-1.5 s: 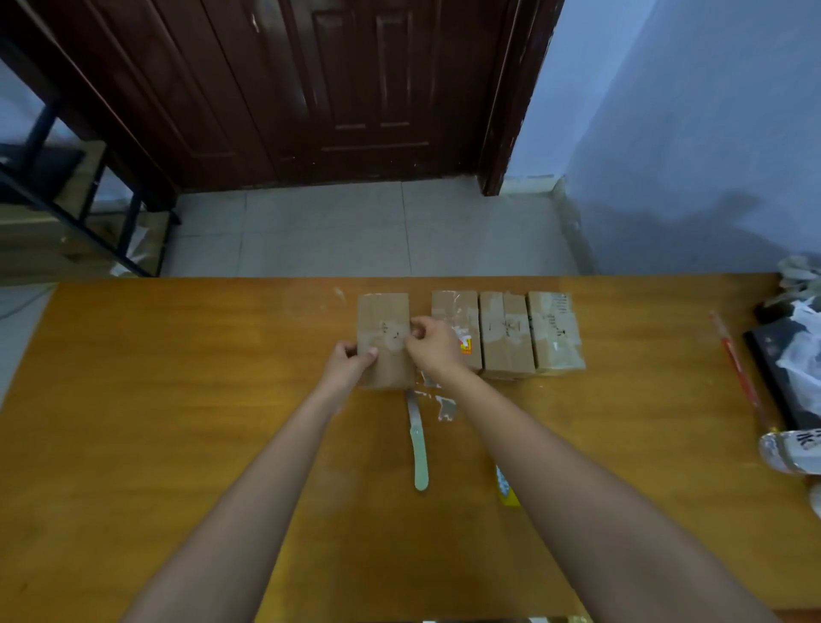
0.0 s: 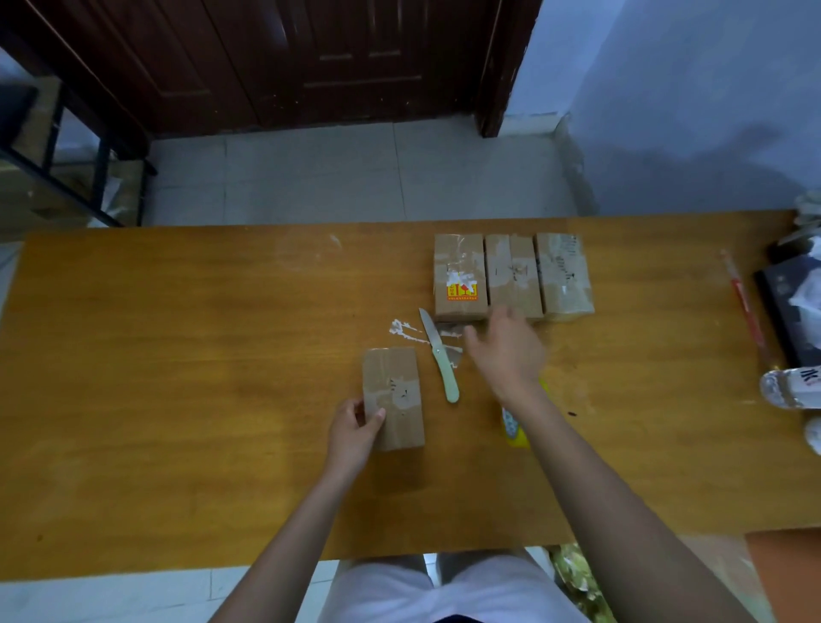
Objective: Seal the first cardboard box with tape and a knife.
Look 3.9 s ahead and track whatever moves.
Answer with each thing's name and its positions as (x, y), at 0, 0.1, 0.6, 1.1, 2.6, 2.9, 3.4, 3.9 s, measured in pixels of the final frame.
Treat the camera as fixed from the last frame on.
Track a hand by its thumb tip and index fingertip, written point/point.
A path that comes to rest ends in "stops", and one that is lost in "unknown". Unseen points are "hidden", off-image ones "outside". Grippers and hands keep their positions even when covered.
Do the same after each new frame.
brown cardboard box with handwriting and white label: (393, 397) (398, 404) (408, 416) (408, 416) (408, 416) (408, 416) (408, 416) (414, 412)
yellow roll of packing tape: (516, 425) (516, 425) (531, 411) (552, 387) (479, 409) (476, 407) (474, 409) (484, 414)
left hand: (383, 409)/(368, 401) (387, 415)/(372, 406) (383, 399)/(365, 384) (479, 362)/(498, 381) (362, 417)/(348, 416) (362, 422)/(347, 422) (373, 418)/(360, 415) (456, 433)/(392, 398)
right hand: (478, 329)/(500, 324) (523, 339)/(545, 346) (530, 376)/(526, 399) (529, 375)/(525, 385) (449, 398)/(479, 393) (448, 398)/(480, 401) (446, 398)/(480, 402) (454, 401)/(492, 412)

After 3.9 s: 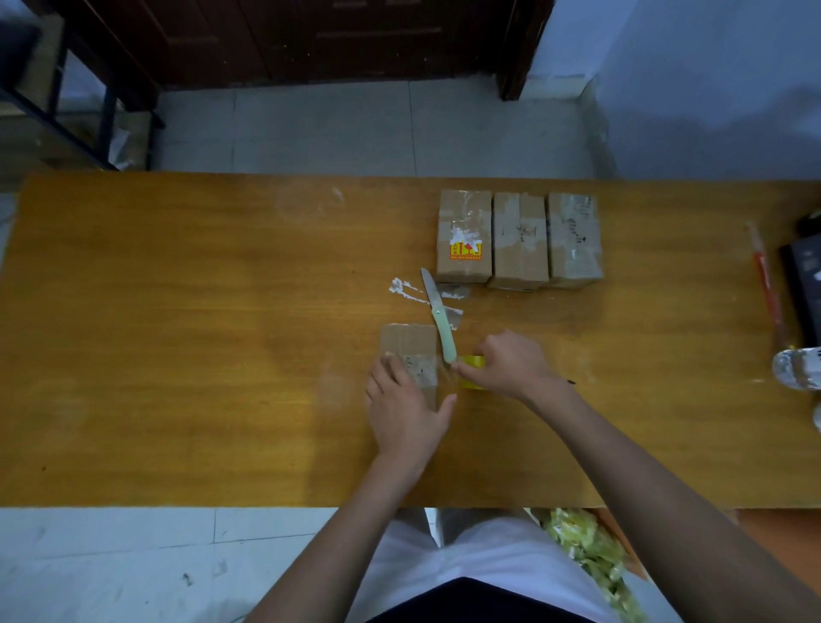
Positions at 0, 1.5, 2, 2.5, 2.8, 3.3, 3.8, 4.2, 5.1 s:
brown cardboard box with handwriting and white label: (409, 369) (407, 391) (404, 391) (388, 392) stops
yellow roll of packing tape: (478, 371) (481, 390) (490, 388) (553, 388) (563, 389) (528, 387) stops
knife with pale green handle: (440, 316) (440, 316) (440, 316) (440, 316) (440, 316) (440, 316) (442, 304) (442, 419) (430, 415)
left hand: (450, 391)/(388, 354) (412, 339)/(404, 345) (412, 340)/(403, 348) (392, 339)/(383, 347) stops
right hand: (450, 360)/(489, 373) (494, 404)/(486, 367) (519, 399)/(507, 369) (590, 389)/(572, 374) (593, 394)/(569, 369) (445, 333)/(458, 318) (436, 324)/(447, 311) (442, 428)/(446, 433) (426, 424)/(430, 433)

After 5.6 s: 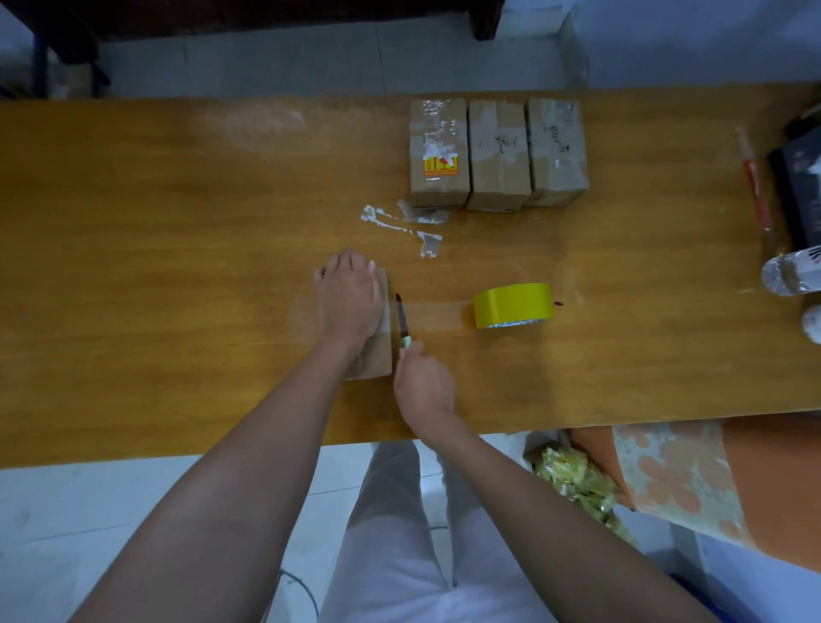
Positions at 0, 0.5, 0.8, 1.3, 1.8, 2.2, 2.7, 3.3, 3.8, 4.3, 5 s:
brown cardboard box with handwriting and white label: (363, 322) (350, 322) (347, 322) (348, 322) (348, 322) (349, 321) (350, 320) (393, 279) (426, 276) (434, 280) (442, 268)
knife with pale green handle: (405, 338) (394, 282) (391, 250) (385, 234) stops
left hand: (367, 262)/(363, 274) (336, 259)/(340, 281) (332, 260)/(337, 282) (332, 258)/(337, 280) (330, 260)/(335, 281) (324, 259)/(333, 280) (330, 257)/(335, 277) (394, 269)/(382, 274) (384, 257)/(402, 263) (406, 253)/(408, 268) (386, 242)/(427, 243)
right hand: (404, 350)/(409, 364) (401, 280)/(411, 282) (401, 248)/(411, 246) (384, 319)/(390, 310) (362, 291)/(374, 306) (376, 295)/(368, 316) (371, 297)/(368, 320) (397, 268)/(416, 266) (452, 253)/(440, 273) (443, 247)/(454, 269) (483, 228)/(437, 240)

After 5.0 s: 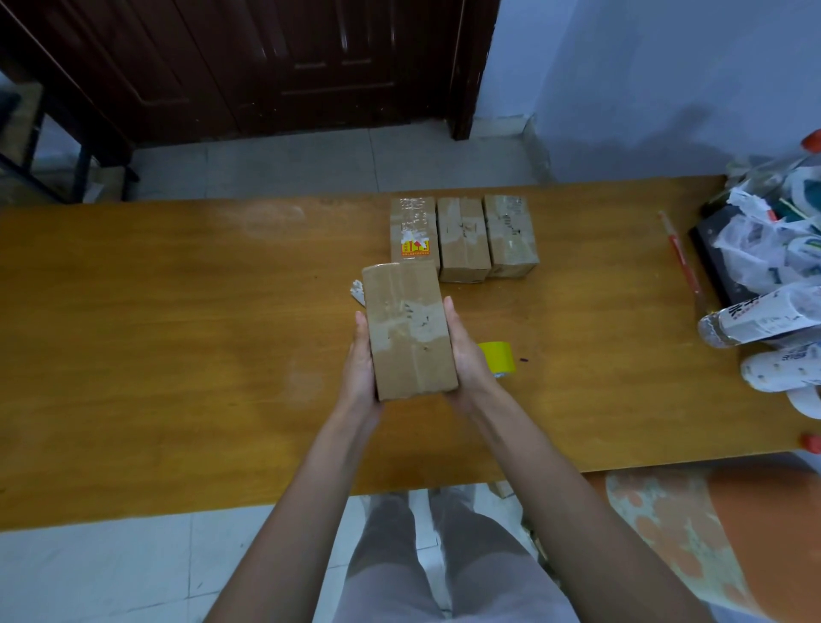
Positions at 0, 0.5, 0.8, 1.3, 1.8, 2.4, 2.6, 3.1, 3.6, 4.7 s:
brown cardboard box with handwriting and white label: (409, 330) (412, 332) (409, 339) (366, 373) (358, 391) (337, 381) (337, 380) (346, 378) (380, 368) (380, 368)
yellow roll of packing tape: (494, 360) (494, 360) (494, 360) (494, 360) (472, 365) (452, 365) (460, 369) (499, 363) (496, 361) (501, 352)
left hand: (366, 310)/(401, 311) (391, 299)/(395, 311) (383, 309)/(393, 322) (343, 347)/(354, 358) (337, 361)/(331, 379) (332, 362)/(313, 367) (333, 362)/(314, 365) (344, 360)/(326, 367) (455, 375)/(468, 358) (328, 365)/(316, 356)
right hand: (442, 298)/(409, 307) (409, 304)/(425, 312) (417, 311)/(430, 327) (425, 334)/(430, 338) (451, 340)/(480, 361) (435, 347)/(475, 357) (447, 350)/(487, 361) (493, 335)/(537, 356) (514, 334)/(505, 351) (479, 326)/(522, 344)

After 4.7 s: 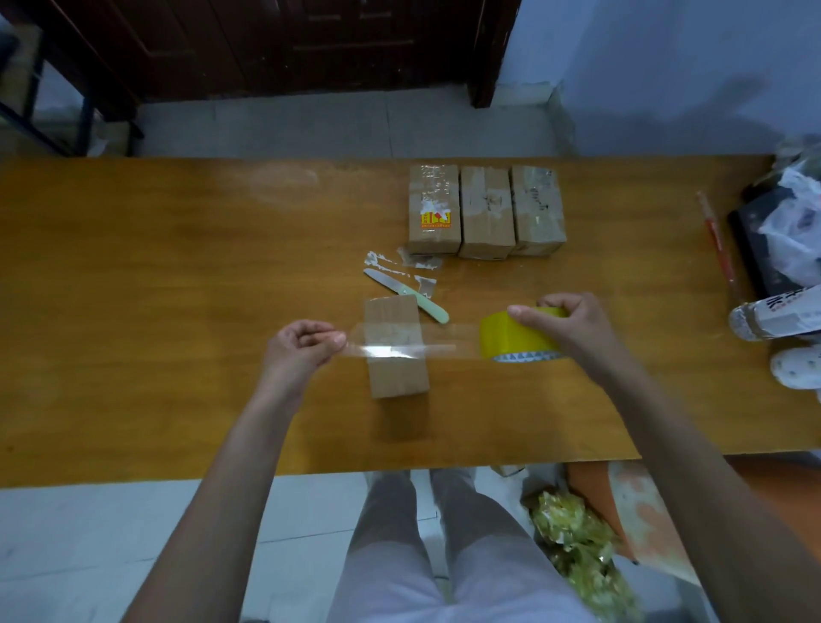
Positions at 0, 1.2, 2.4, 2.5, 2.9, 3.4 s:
brown cardboard box with handwriting and white label: (395, 346) (395, 346) (411, 345) (411, 345) (409, 343) (363, 314)
yellow roll of packing tape: (523, 335) (482, 323) (486, 339) (490, 340) (500, 335) (465, 300)
left hand: (341, 339)/(329, 330) (350, 347)/(338, 343) (449, 370)/(382, 335) (449, 371)/(381, 336) (448, 370)/(374, 331) (396, 339)/(325, 317)
right hand: (508, 307)/(552, 328) (463, 306)/(496, 309) (467, 321)/(507, 335) (471, 325)/(511, 336) (499, 357)/(513, 323) (482, 319)/(478, 282)

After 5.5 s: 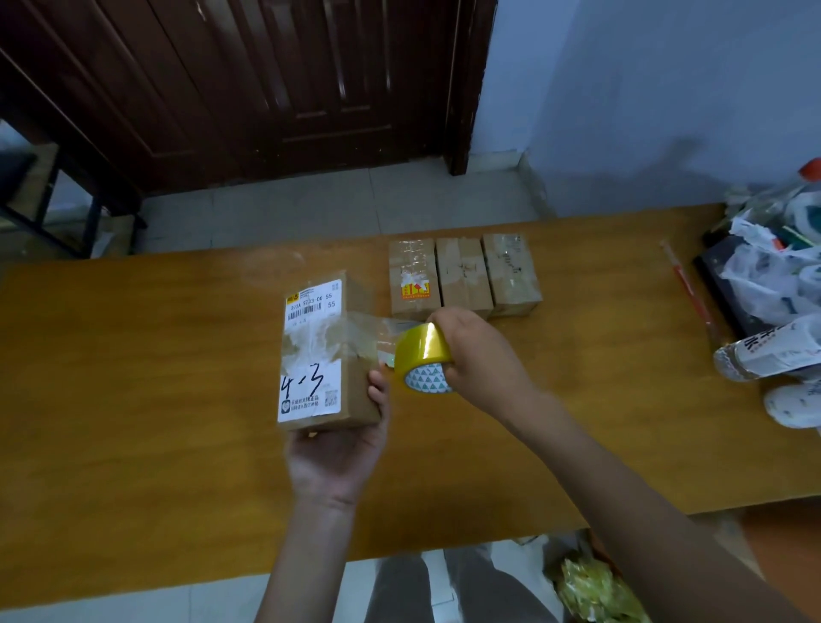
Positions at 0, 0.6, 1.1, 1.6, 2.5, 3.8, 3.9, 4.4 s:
brown cardboard box with handwriting and white label: hidden hidden (376, 373) (372, 378) (340, 359) (369, 337) (369, 337) (379, 331)
yellow roll of packing tape: (427, 357) (415, 369) (423, 378) (421, 375) (465, 350) (427, 348) (426, 348) (416, 345)
right hand: (452, 363)/(433, 329) (443, 369)/(419, 340) (452, 384)/(428, 360) (432, 387)/(426, 342) (504, 351)/(477, 325) (454, 353)/(425, 311) (455, 352)/(427, 312) (447, 337)/(427, 305)

